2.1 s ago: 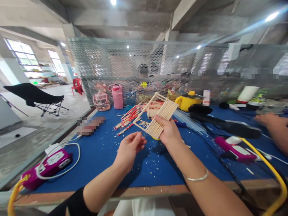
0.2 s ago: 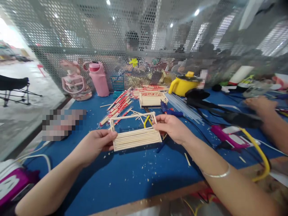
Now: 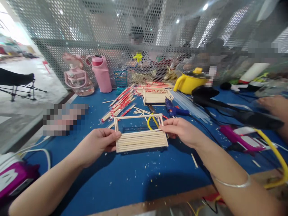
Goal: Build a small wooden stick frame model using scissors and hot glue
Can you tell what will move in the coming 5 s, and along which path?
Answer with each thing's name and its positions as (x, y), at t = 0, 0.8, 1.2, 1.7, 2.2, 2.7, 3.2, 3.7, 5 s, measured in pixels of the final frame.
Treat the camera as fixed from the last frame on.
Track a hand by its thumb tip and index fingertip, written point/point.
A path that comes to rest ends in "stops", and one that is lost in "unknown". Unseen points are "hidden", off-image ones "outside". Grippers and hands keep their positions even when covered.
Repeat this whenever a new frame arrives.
wooden stick frame with slatted panel: (140, 134) (136, 142) (142, 138) (140, 134) (133, 125) (140, 129) (141, 130) stops
long thin wooden stick: hidden hidden hidden (138, 137) (136, 126) (140, 133) (141, 136) stops
left hand: (125, 136)/(121, 144) (121, 140)/(121, 144) (126, 139)/(123, 147) (121, 141)/(120, 144) (117, 133)/(116, 136) (123, 137)/(122, 142) (123, 142)/(124, 139) (123, 142)/(124, 140) (124, 143)/(125, 142)
right hand: (159, 129)/(160, 134) (166, 146)/(169, 151) (166, 125)/(166, 135) (160, 138)/(161, 137) (160, 133)/(157, 133) (163, 133)/(160, 130) (160, 135)/(160, 136) (161, 137)/(161, 137) (160, 135)/(161, 134)

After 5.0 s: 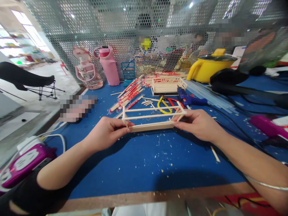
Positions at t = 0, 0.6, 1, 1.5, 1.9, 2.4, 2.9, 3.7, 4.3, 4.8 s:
wooden stick frame with slatted panel: (152, 119) (154, 121) (153, 120) (153, 120) (151, 121) (151, 124) (151, 124) (150, 125) (151, 129) (148, 130)
left hand: (132, 130)/(133, 130) (130, 134)/(134, 130) (132, 132)/(133, 130) (132, 132)/(133, 132) (131, 132)/(134, 130) (134, 128)/(133, 133) (134, 128)/(134, 132) (132, 131)/(132, 132) (129, 131)/(127, 134) (131, 127)/(129, 134)

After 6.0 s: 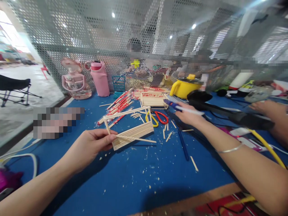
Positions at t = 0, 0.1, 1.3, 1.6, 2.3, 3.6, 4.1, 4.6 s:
wooden stick frame with slatted panel: (130, 128) (129, 127) (132, 128) (133, 129) (137, 128) (133, 129) stops
long thin wooden stick: (134, 139) (134, 137) (134, 142) (135, 143) (137, 148) (133, 151) stops
blue hot glue gun: (176, 106) (177, 108) (179, 129) (175, 132) (164, 140) (145, 139) (146, 140) (148, 141)
left hand: (118, 135)/(118, 136) (118, 134)/(118, 135) (119, 140)/(120, 139) (120, 141)/(120, 140) (121, 147)/(123, 141) (109, 131)/(115, 123) stops

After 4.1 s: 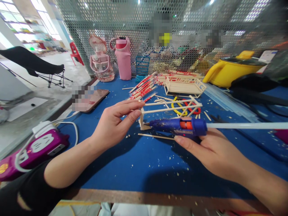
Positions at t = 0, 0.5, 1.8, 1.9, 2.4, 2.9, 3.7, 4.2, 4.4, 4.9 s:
long thin wooden stick: (159, 137) (159, 137) (159, 137) (159, 137) (160, 139) (162, 121) (163, 120) (163, 120) (163, 119) (168, 129)
blue hot glue gun: (181, 127) (183, 130) (205, 104) (206, 102) stops
left hand: (141, 113)/(146, 105) (141, 113)/(146, 105) (143, 119)/(144, 102) stops

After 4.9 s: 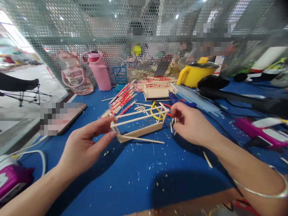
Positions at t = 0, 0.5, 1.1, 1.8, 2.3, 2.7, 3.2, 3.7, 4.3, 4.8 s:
wooden stick frame with slatted panel: (141, 124) (139, 125) (140, 124) (140, 125) (136, 117) (152, 119) (148, 117) (146, 125) (146, 126) (150, 121)
long thin wooden stick: (142, 139) (138, 137) (137, 130) (137, 130) hidden hidden hidden hidden hidden hidden
left hand: (116, 134)/(114, 116) (115, 134)/(115, 117) (116, 135)/(115, 117) (116, 135)/(115, 117) (110, 121)/(108, 114) (117, 123)/(108, 114) (133, 98)/(139, 95) (145, 110)/(148, 106) (145, 113)/(148, 109) (146, 118)/(146, 110)
right hand: (175, 127)/(168, 122) (152, 137)/(147, 137) (154, 129)/(146, 126) (154, 129)/(146, 123) (165, 111)/(164, 116) (157, 119)/(152, 115) (150, 116)/(146, 109) (146, 130)/(140, 117) (146, 132)/(139, 119) (151, 120)/(146, 111)

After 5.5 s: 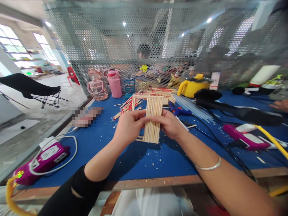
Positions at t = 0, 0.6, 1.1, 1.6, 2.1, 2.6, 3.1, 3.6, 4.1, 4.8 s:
wooden stick frame with slatted panel: (149, 119) (149, 118) (147, 120) (148, 120) (148, 120) (149, 121) (147, 121) (148, 123) (147, 123) (162, 105)
left hand: (149, 118)/(151, 112) (151, 118)/(156, 112) (148, 114)/(150, 109) (149, 115)/(150, 111) (148, 114)/(149, 111) (150, 114)/(152, 111) (149, 114)/(150, 111) (147, 116)/(145, 111) (147, 117)/(145, 108) (150, 118)/(150, 124)
right hand: (149, 118)/(146, 113) (150, 118)/(146, 113) (148, 121)/(144, 114) (149, 121)/(144, 114) (148, 122)/(144, 115) (149, 122)/(144, 115) (148, 121)/(143, 114) (143, 126)/(143, 115) (143, 128)/(144, 116) (162, 104)/(165, 99)

